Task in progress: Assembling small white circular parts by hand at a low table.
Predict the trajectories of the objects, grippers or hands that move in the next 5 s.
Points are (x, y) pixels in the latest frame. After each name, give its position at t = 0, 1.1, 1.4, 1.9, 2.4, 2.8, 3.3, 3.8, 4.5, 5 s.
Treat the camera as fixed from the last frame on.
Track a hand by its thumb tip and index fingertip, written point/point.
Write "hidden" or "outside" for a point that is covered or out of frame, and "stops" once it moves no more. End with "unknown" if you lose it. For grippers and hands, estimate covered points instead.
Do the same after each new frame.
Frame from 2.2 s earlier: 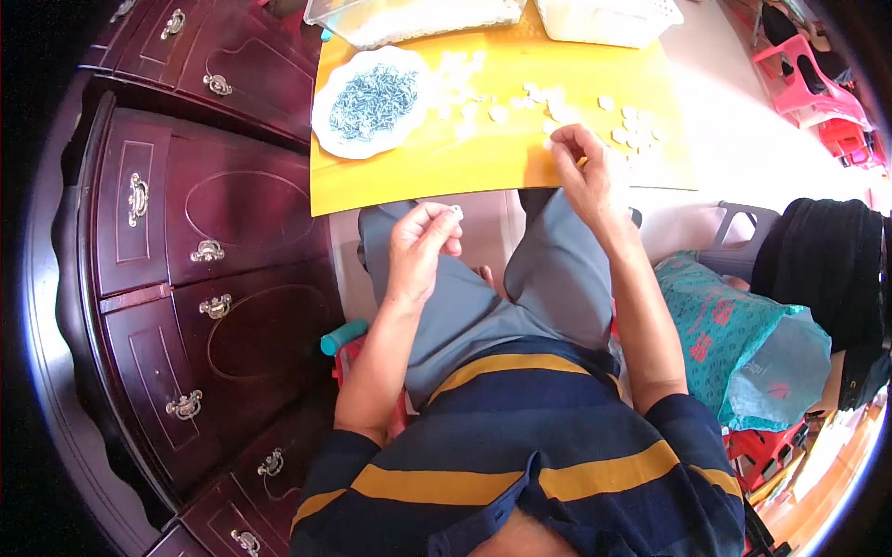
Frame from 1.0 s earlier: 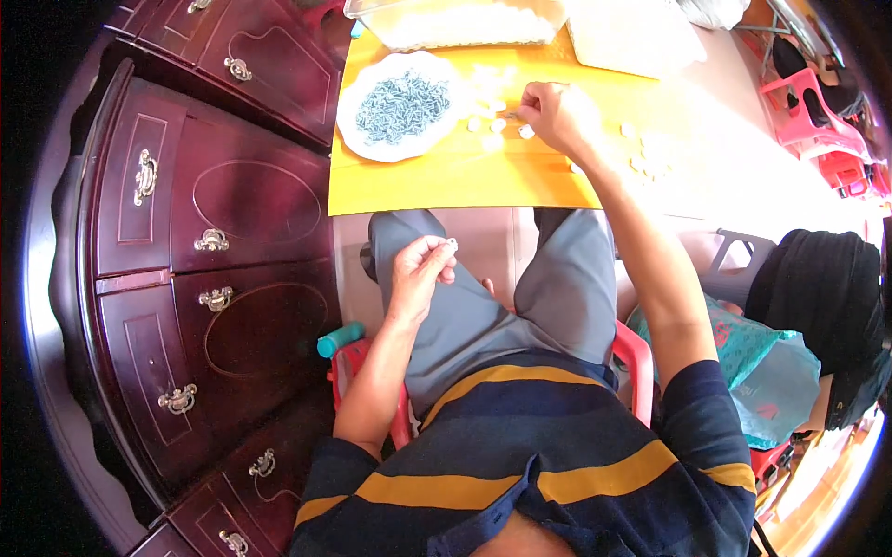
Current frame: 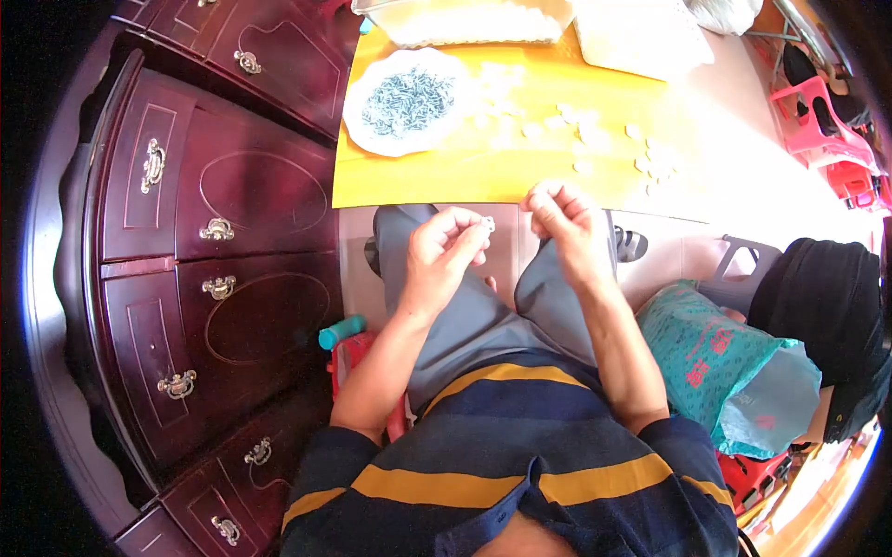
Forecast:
small white plastic insert: (489, 221) (508, 229) (506, 228) (507, 225) (510, 224) (510, 221) (510, 222) (511, 229) (507, 228) (515, 235)
left hand: (484, 230)/(487, 231) (505, 233)/(503, 238) stops
right hand: (535, 194)/(529, 197) (525, 228)/(528, 216) (525, 225)/(526, 215) (523, 226)/(525, 216) (520, 226)/(522, 221) (523, 223)/(521, 213) (526, 229)/(518, 230) (524, 230)/(516, 235) (519, 237)/(512, 241) (520, 236)/(522, 244)

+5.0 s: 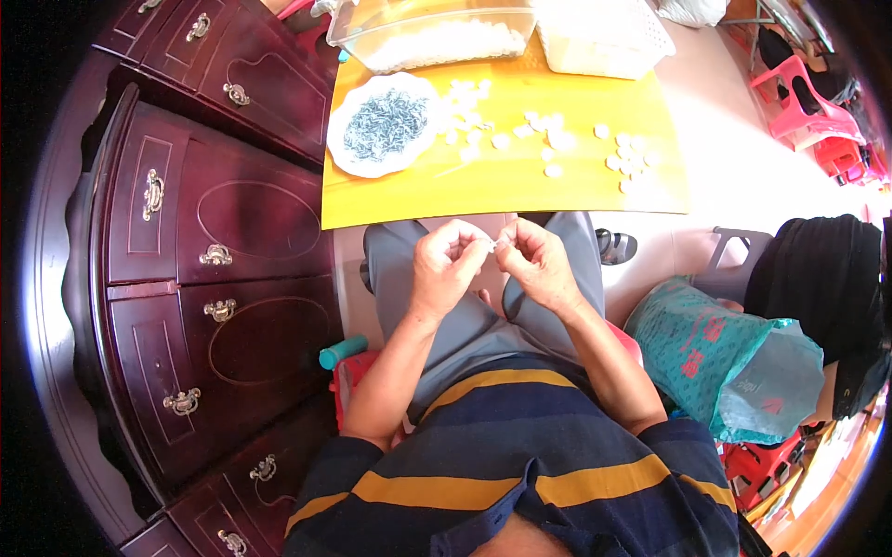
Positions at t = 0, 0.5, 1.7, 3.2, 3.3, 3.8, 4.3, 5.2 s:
white round plastic cap: (552, 171) (548, 173) (524, 209) (500, 235) (503, 235) (496, 246) (499, 251) (578, 193)
small white plastic insert: (493, 244) (478, 232) (495, 235) (496, 240) (498, 239) hidden hidden hidden
left hand: (483, 240)/(485, 243) (467, 232)/(474, 237) (485, 233)/(488, 239) (494, 239)/(494, 244) (496, 239)/(495, 244) (501, 261)/(500, 223) (505, 262)/(503, 240) (503, 207)/(495, 168)
right hand: (499, 244)/(501, 252) (545, 192)/(547, 189) (531, 206)/(526, 203) (511, 234)/(502, 229) (511, 234)/(502, 229) (508, 241)/(505, 228) (514, 243)/(515, 240) (583, 191)/(586, 192)

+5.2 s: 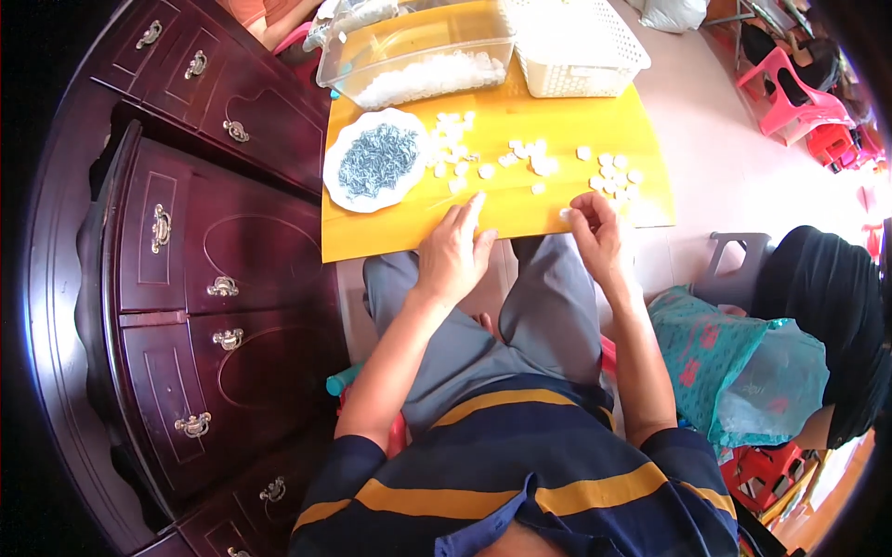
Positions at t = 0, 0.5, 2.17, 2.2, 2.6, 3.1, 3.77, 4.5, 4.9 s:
white round plastic cap: (566, 214) (585, 197) stops
white round plastic cap: (486, 171) (486, 171) (467, 169) (470, 167) (501, 189) (506, 197) stops
left hand: (493, 234)/(483, 197) (483, 190)/(479, 164) (462, 164)/(466, 164) (466, 164)/(471, 165) (491, 187)/(501, 188) (500, 198)/(507, 204) (487, 185)/(477, 160) (487, 224)/(482, 207) (488, 228)/(484, 211)
right hand: (570, 212)/(573, 213) (593, 194)/(597, 188) outside/(716, 553) (683, 475)/(678, 466) (512, 196)/(515, 186) (520, 209)/(523, 217) (517, 257)/(525, 263) (515, 253)/(522, 245) (517, 251)/(520, 248)

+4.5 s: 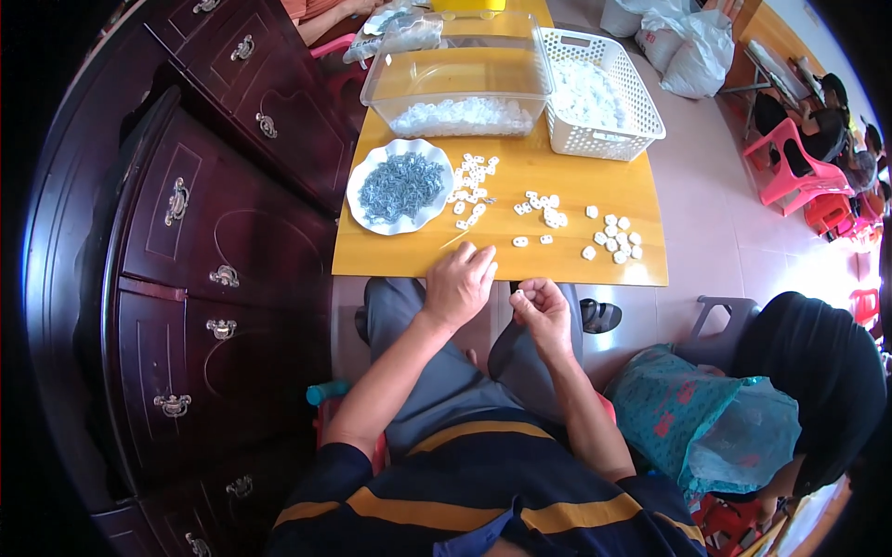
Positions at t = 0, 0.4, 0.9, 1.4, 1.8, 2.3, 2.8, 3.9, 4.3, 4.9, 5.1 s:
white round plastic cap: (520, 241) (520, 241) (520, 241) (520, 241) (520, 241) (520, 241) (520, 241) hidden hidden (515, 297) (503, 289)
small white plastic insert: (517, 294) (509, 299) (513, 295) (507, 297) (507, 296) (508, 298) (512, 294) (545, 279) (551, 276) (536, 284) (523, 292)
left hand: (493, 265)/(491, 249) (494, 269)/(493, 252) (491, 282)/(492, 276) (496, 287)/(496, 287) (496, 288)/(496, 289) (499, 291)/(499, 292) (496, 281)/(498, 277) (525, 298)/(521, 294) (551, 324)/(553, 317) (513, 304)/(516, 292) (502, 297)/(502, 284)
right hand: (514, 296)/(522, 289) (517, 294)/(520, 291) (522, 290)/(517, 292) (513, 295)/(513, 293) (513, 295)/(515, 291) (509, 300)/(514, 296) (516, 295)/(520, 293) (549, 279)/(553, 276) (556, 280)/(560, 276) (542, 284)/(546, 279) (532, 290)/(535, 286)

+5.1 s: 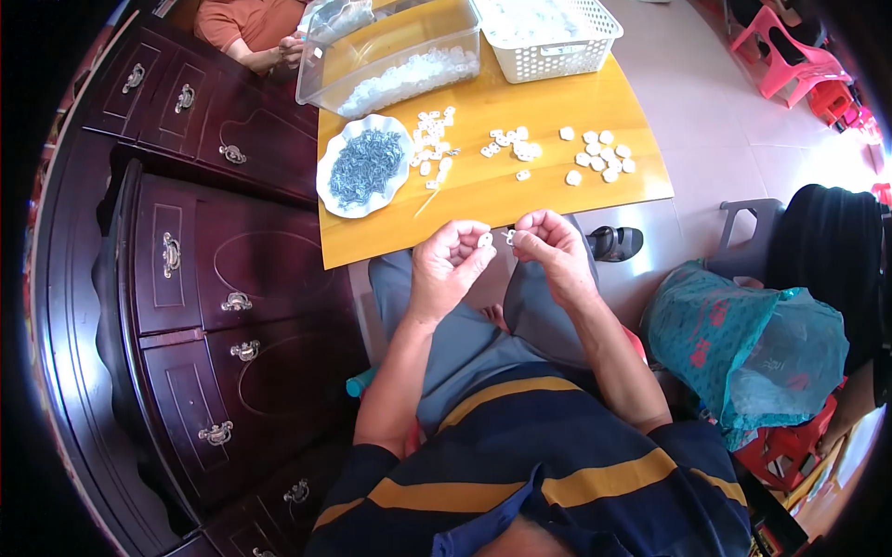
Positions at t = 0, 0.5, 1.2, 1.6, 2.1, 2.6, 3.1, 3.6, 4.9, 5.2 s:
white round plastic cap: (485, 240) (484, 247) (487, 250) (490, 253) (489, 252) (493, 254) (497, 255) (495, 255) (500, 250) (504, 249)
small white plastic insert: (510, 237) (501, 253) (501, 253) (501, 255) (501, 257) (503, 257) hidden hidden hidden hidden
right hand: (519, 233)/(522, 228) (507, 248)/(509, 243) (507, 249)/(508, 244) (506, 252)/(507, 246) (506, 255)/(506, 247) (507, 253)/(507, 246) (508, 252)/(508, 246) (502, 252)/(502, 245) (511, 240)/(512, 238) (514, 240)/(517, 237)

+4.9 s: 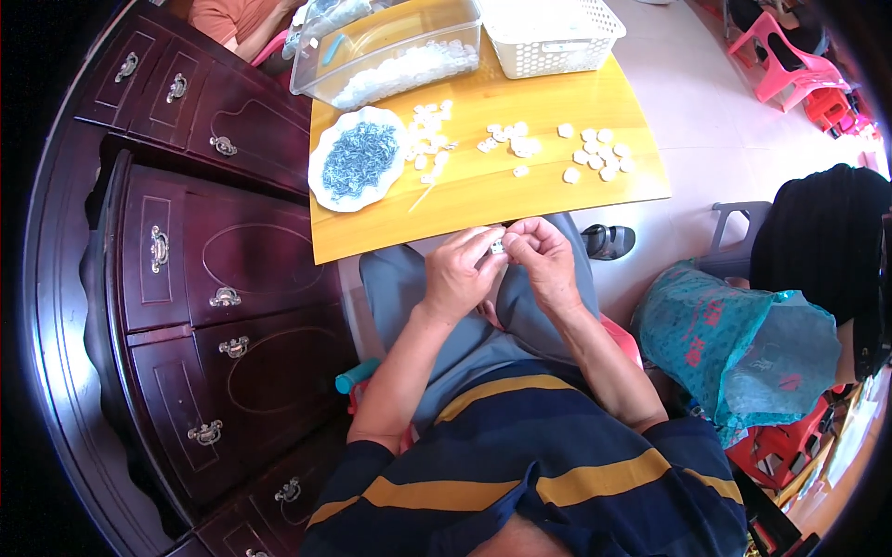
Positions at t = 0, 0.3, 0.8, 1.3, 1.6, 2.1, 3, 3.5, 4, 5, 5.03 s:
white round plastic cap: (496, 246) (500, 245) (502, 245) (505, 243) (506, 242) (505, 241) (538, 195) (570, 171) stops
left hand: (504, 255)/(501, 230) (507, 253)/(504, 229) (511, 253)/(507, 226) (510, 248)/(510, 224) (511, 247)/(513, 224) (515, 246)/(513, 223) (446, 214)/(434, 185) (462, 172)/(451, 145) (465, 178)/(464, 175) (480, 199)/(477, 196) (480, 199)/(477, 197)
right hand: (508, 236)/(509, 234) (511, 236)/(513, 233) (513, 234)/(515, 232) (516, 232)/(518, 231) (518, 232)/(520, 231) (518, 231)/(521, 231) (545, 189)/(550, 189) (577, 167)/(582, 164) (583, 174)/(585, 165) (494, 194)/(487, 206) (495, 194)/(487, 206)

